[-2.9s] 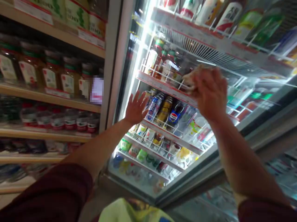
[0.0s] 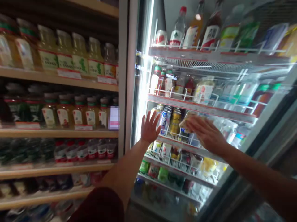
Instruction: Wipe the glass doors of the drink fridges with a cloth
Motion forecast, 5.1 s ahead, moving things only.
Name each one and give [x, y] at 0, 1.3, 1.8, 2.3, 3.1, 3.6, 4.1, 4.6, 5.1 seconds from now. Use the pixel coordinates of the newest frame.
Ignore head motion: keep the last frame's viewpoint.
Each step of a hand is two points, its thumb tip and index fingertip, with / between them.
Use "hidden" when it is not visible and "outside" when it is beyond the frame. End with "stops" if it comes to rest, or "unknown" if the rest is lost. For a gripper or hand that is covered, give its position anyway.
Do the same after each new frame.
beige cloth: [189, 122] [187, 112] [192, 105] [200, 86] [193, 98] [205, 100] [230, 100] [234, 111] [245, 89]
left hand: [160, 124]/[159, 113] [160, 117]/[162, 106] stops
right hand: [202, 121]/[195, 111] [194, 116]/[182, 106] [197, 113]/[187, 102] [202, 99]/[194, 87] [199, 106]/[189, 97] [207, 111]/[199, 100] [228, 115]/[222, 103] [228, 127]/[225, 115] [228, 110]/[231, 92]

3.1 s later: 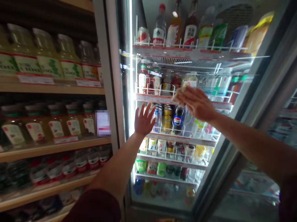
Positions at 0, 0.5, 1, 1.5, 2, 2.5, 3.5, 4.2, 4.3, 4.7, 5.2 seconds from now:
beige cloth: [182, 95] [192, 95] [212, 94] [216, 102] [223, 83] [203, 67] [171, 71] [167, 71] [168, 57] [157, 94] [177, 95]
left hand: [155, 117]/[155, 107] [155, 117]/[156, 106] [155, 117]/[154, 106] [154, 116]/[154, 106] [153, 117]/[154, 106] [154, 117]/[154, 106] [129, 138]/[125, 127] [104, 133]/[104, 128] [103, 131]/[103, 127] [135, 126]/[138, 117] [151, 123]/[150, 112]
right hand: [188, 102]/[178, 94] [195, 105]/[187, 96] [212, 107]/[206, 97] [213, 117]/[209, 107] [212, 102]/[212, 87] [194, 86]/[190, 71] [173, 80]/[165, 71] [170, 79]/[163, 70] [171, 67]/[164, 57] [162, 95]/[152, 92] [182, 103]/[173, 97]

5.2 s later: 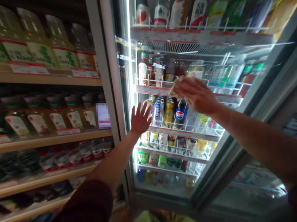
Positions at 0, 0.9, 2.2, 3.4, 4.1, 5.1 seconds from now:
beige cloth: [180, 87] [200, 101] [178, 116] [188, 131] [176, 112] [189, 75]
left hand: [151, 117]/[151, 105] [153, 112]/[151, 101] [162, 101]/[163, 88] [162, 101]/[163, 88] [161, 102]/[163, 89] [156, 110]/[158, 98]
right hand: [185, 95]/[175, 89] [204, 111]/[195, 103] [184, 124]/[172, 120] [197, 129]/[186, 126] [185, 120]/[175, 112] [187, 94]/[176, 86]

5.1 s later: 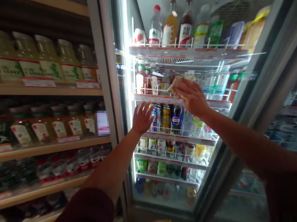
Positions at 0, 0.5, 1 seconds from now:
beige cloth: [180, 84] [183, 79] [169, 111]
right hand: [180, 101]/[169, 94] [183, 96]/[174, 90] [178, 106]/[165, 104]

